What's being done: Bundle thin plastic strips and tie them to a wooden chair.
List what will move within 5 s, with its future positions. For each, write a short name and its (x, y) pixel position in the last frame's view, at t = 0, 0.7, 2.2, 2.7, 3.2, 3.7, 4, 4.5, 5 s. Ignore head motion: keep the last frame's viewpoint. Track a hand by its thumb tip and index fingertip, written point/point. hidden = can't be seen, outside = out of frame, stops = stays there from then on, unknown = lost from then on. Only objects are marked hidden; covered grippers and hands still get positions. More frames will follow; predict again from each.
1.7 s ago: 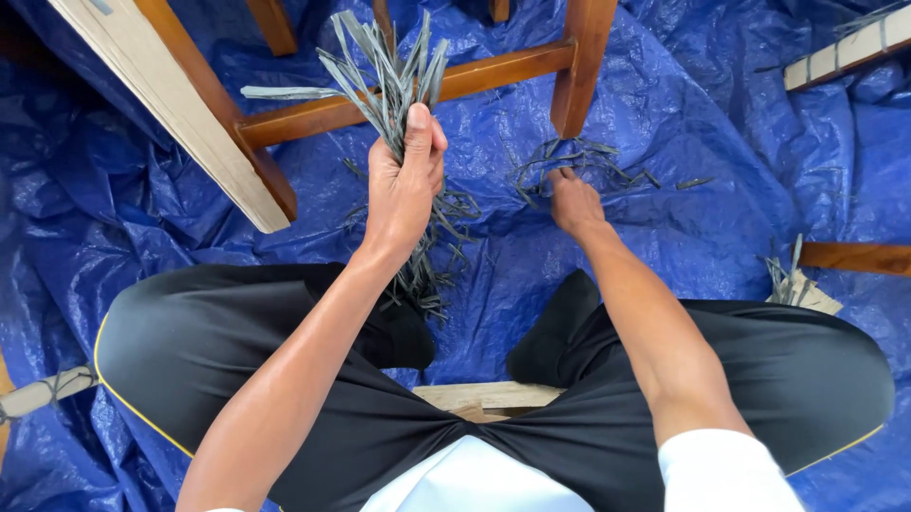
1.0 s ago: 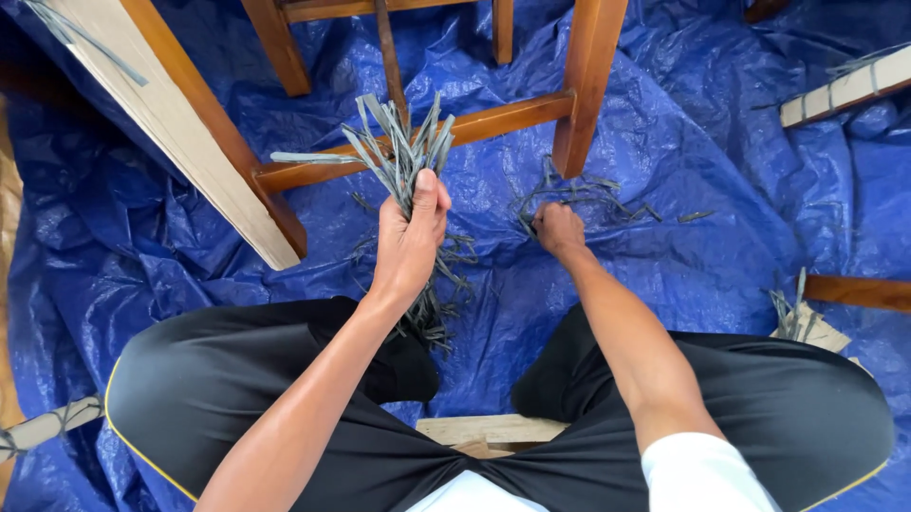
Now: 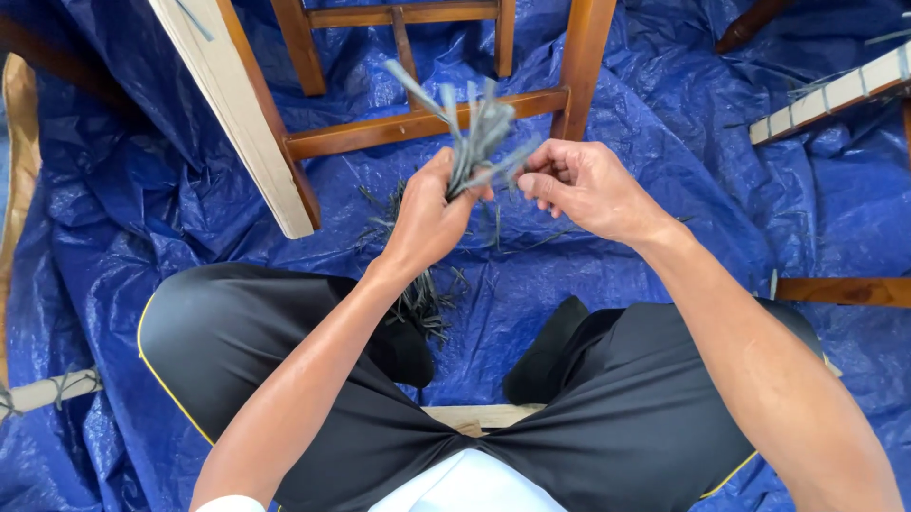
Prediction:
bundle of gray plastic strips: (467, 154) (442, 145) (429, 141) (428, 149) (425, 141) (438, 146) (438, 147) (441, 140) (425, 137)
left hand: (483, 179)/(485, 182) (466, 149)/(479, 180) (456, 152)/(464, 179) (455, 155)/(464, 178) (449, 148)/(456, 167) (468, 156)/(472, 166) (454, 154)/(458, 174) (457, 152)/(462, 173) (446, 151)/(456, 175)
right hand: (524, 184)/(521, 182) (493, 182)/(496, 156) (522, 224)/(519, 222) (484, 261)/(493, 237) (489, 214)/(484, 180) (468, 228)/(462, 177) (532, 223)/(526, 215) (568, 212)/(571, 197) (552, 220)/(557, 208)

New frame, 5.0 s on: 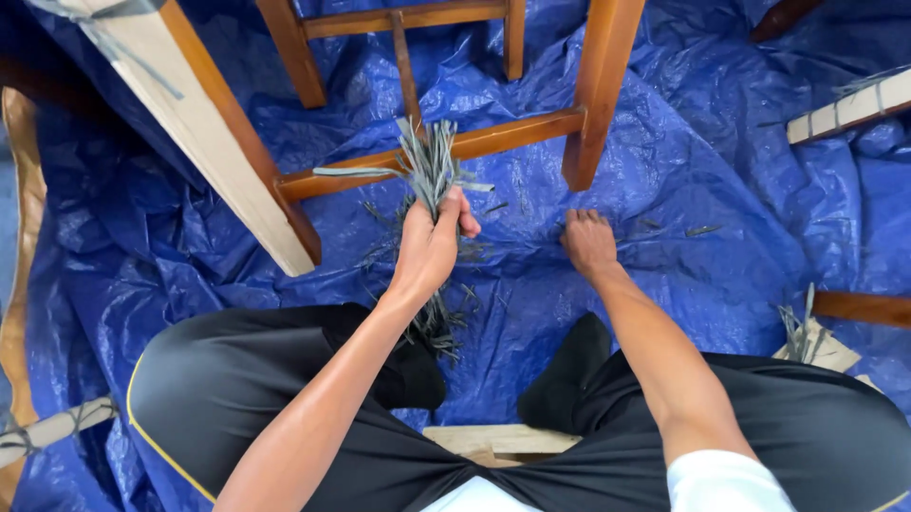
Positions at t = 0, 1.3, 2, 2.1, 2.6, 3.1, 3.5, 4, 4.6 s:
bundle of gray plastic strips: (431, 179) (421, 161) (451, 251) (452, 250) (484, 247) (482, 261) (476, 269) stops
single gray plastic strip: hidden hidden hidden hidden hidden hidden (430, 310) (364, 271) (351, 92)
left hand: (454, 187)/(466, 211) (423, 181)/(438, 211) (384, 282)/(352, 281) (401, 284)/(374, 281) (467, 283)/(461, 265) (456, 288)/(452, 285) (439, 305)/(439, 311) (364, 265)/(363, 271) (193, 206)/(156, 174)
right hand: (567, 234)/(573, 221) (421, 259)/(419, 224) (442, 275)/(457, 265) (436, 274)/(461, 263) (466, 267)/(476, 266) (478, 286)/(494, 269) (502, 275)/(530, 254) (350, 252)/(370, 264) (371, 100)/(374, 110)

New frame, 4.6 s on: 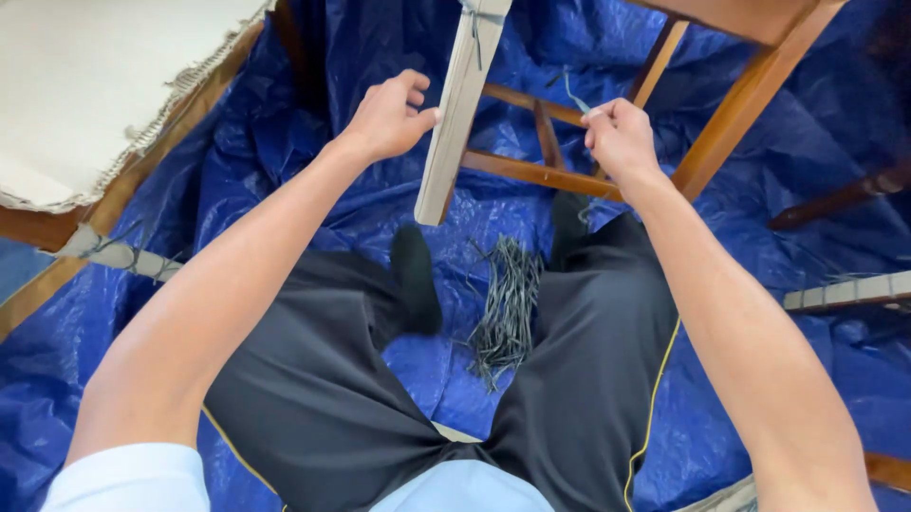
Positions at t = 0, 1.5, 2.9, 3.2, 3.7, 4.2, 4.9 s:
single gray plastic strip: (581, 104) (443, 7) (475, 49) (463, 29) (461, 29) (469, 32) (474, 50)
left hand: (440, 116)/(424, 87) (457, 6)/(466, 34) (457, 41)/(454, 29) (459, 46)/(457, 35) (477, 56)/(478, 40) outside (467, 33)/(478, 65)
right hand: (590, 114)/(585, 122) (500, 39)/(489, 37) (483, 27)/(478, 26) (475, 22)/(473, 15) (476, 39)/(467, 21) (473, 31)/(470, 34) (480, 44)/(474, 29)

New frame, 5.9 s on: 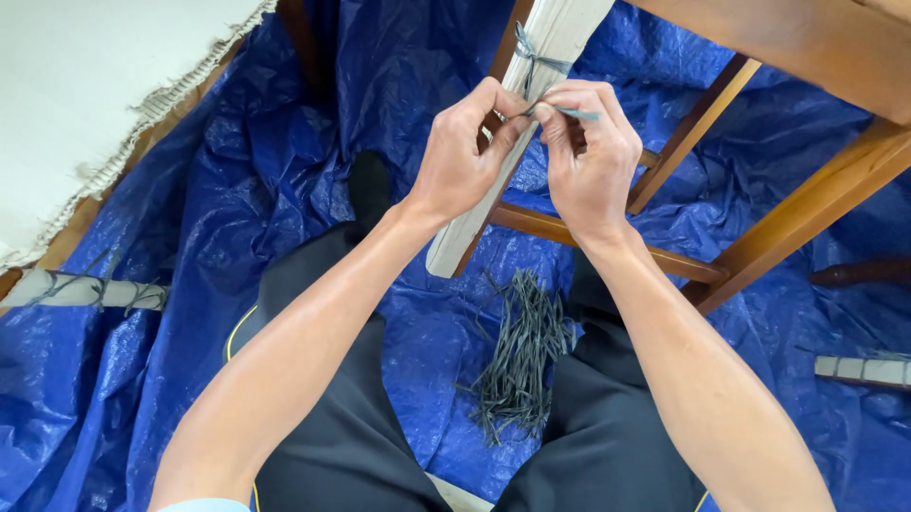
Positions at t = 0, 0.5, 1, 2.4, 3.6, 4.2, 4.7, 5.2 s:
single gray plastic strip: (531, 111) (519, 103) (511, 105) (495, 116) (516, 110) (504, 104) stops
left hand: (529, 123)/(516, 123) (517, 102)/(499, 109) (479, 64)/(473, 75) (484, 115)/(483, 102) (501, 107)/(501, 101) (478, 91)/(474, 88) (473, 86)/(467, 88) (472, 79)/(467, 83)
right hand: (538, 102)/(548, 104) (519, 117)/(526, 112) (529, 110)/(529, 103) (504, 117)/(501, 105) (520, 108)/(523, 106) (519, 119)/(528, 120) (522, 123)/(530, 125) (527, 122)/(534, 120)

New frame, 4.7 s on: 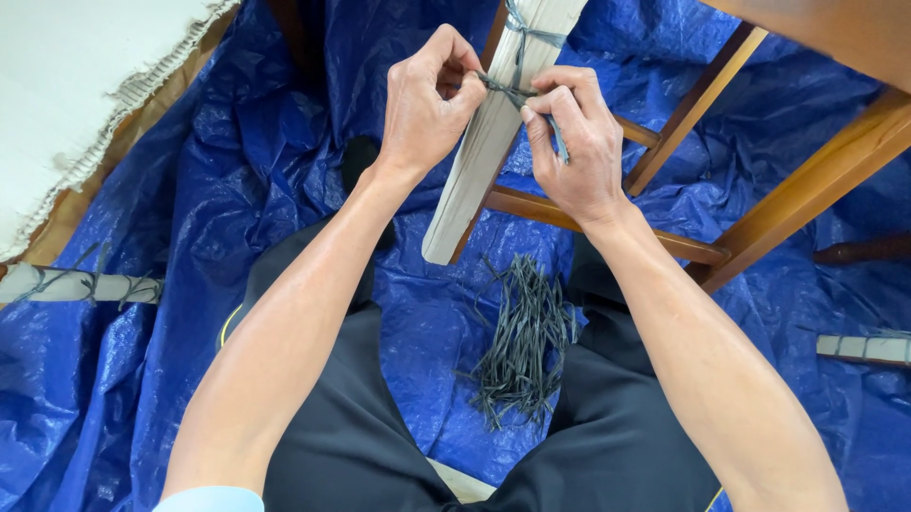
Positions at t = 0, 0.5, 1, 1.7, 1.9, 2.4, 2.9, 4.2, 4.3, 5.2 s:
single gray plastic strip: (508, 91) (505, 91) (503, 90) (499, 72) stops
single gray plastic strip: hidden hidden hidden hidden hidden hidden (495, 315) (488, 400) (500, 437) hidden
left hand: (476, 73)/(470, 75) (475, 66)/(470, 70) (474, 71)/(478, 49) (461, 99)/(461, 63) (495, 158)/(493, 150) (508, 343)/(507, 337) (505, 318)/(497, 299) (510, 347)/(514, 334) (512, 363)/(515, 348) outside
right hand: (527, 109)/(535, 111) (532, 107)/(539, 105) (544, 115)/(552, 108) (578, 194)/(593, 147) (694, 279)/(708, 237) (763, 503)/(777, 495) (767, 499)/(771, 498) outside outside outside

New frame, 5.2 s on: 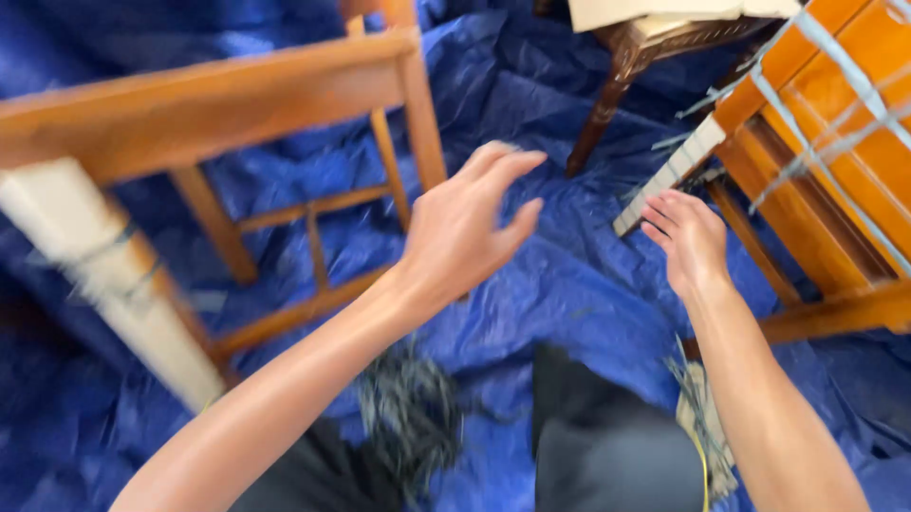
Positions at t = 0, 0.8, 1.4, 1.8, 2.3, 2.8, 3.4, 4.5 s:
single gray plastic strip: hidden (554, 33) (527, 11) outside outside outside outside outside
large brown cardboard sheet: (676, 10) outside outside outside outside outside outside outside
left hand: (537, 202)/(535, 155) (586, 48)/(589, 28) (574, 6)/outside outside outside outside outside outside
right hand: (671, 196)/(663, 188) (676, 19)/(680, 29) (631, 18)/(634, 9) (575, 21)/outside outside (540, 3)/outside (532, 16)/outside (527, 1)/outside

